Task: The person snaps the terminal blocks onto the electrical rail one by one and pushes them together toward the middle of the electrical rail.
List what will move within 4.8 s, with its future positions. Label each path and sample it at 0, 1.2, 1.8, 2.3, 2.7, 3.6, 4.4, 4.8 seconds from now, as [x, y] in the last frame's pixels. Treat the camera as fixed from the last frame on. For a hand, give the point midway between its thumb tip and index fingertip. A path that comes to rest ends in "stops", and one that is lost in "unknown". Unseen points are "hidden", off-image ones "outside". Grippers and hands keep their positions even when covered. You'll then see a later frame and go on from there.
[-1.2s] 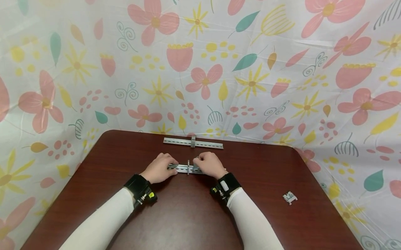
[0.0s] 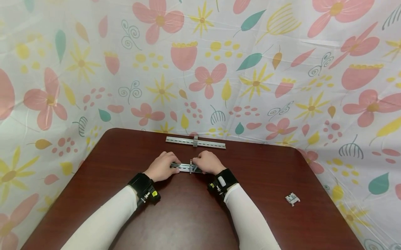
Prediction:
right hand: [203, 163] [201, 168] [201, 170] [200, 169] [201, 165] [239, 167] [288, 171] [297, 182]

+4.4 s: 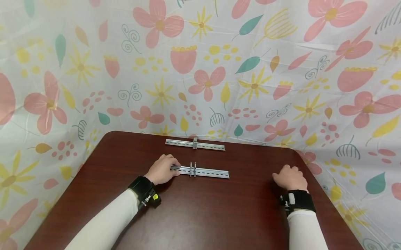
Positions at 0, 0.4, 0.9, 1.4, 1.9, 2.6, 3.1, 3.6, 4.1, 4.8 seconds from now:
gray terminal block: [291, 200] [291, 200] [291, 200] [292, 199] [290, 194] [273, 178] [257, 167] [240, 162] [222, 157] [211, 159]
right hand: [287, 172] [296, 183] [296, 194] [296, 198] [297, 196] [278, 180] [260, 167] [244, 162] [226, 158] [214, 160]

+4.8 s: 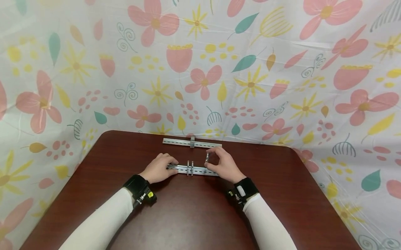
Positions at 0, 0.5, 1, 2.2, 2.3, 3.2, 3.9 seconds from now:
gray terminal block: [207, 158] [201, 161] [194, 162] [190, 162] [190, 162] [197, 163] [202, 162]
left hand: [184, 168] [188, 162] [193, 164] [192, 169] [192, 169] [191, 165] [184, 167]
right hand: [211, 159] [206, 160] [200, 162] [198, 162] [200, 161] [205, 166] [210, 164]

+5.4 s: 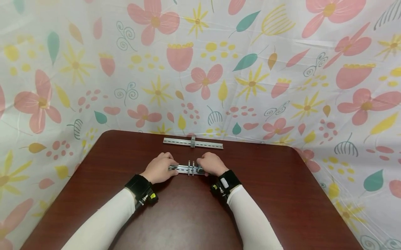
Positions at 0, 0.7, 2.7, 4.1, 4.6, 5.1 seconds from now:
left hand: [184, 170] [184, 170] [188, 167] [196, 173] stops
right hand: [207, 163] [204, 166] [209, 171] [203, 171] stops

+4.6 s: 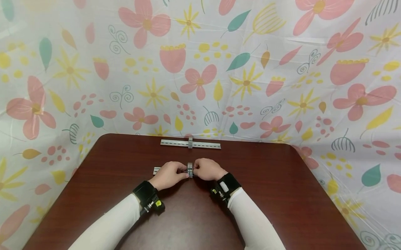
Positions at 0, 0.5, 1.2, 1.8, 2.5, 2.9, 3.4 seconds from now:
slotted metal rail: [189, 172] [189, 172] [189, 172] [185, 172] [189, 160] [190, 156] [190, 154]
gray terminal block: [189, 170] [189, 170] [189, 170] [184, 169] [188, 157] [189, 155] [189, 153]
gray terminal block: [190, 170] [191, 170] [190, 170] [185, 169] [190, 157] [191, 155] [190, 153]
gray terminal block: [192, 170] [192, 170] [192, 170] [187, 169] [191, 157] [192, 155] [192, 153]
left hand: [195, 173] [196, 173] [194, 174] [177, 173] [175, 165] stops
right hand: [201, 172] [200, 172] [201, 172] [206, 176] [214, 165] [218, 162] [217, 161]

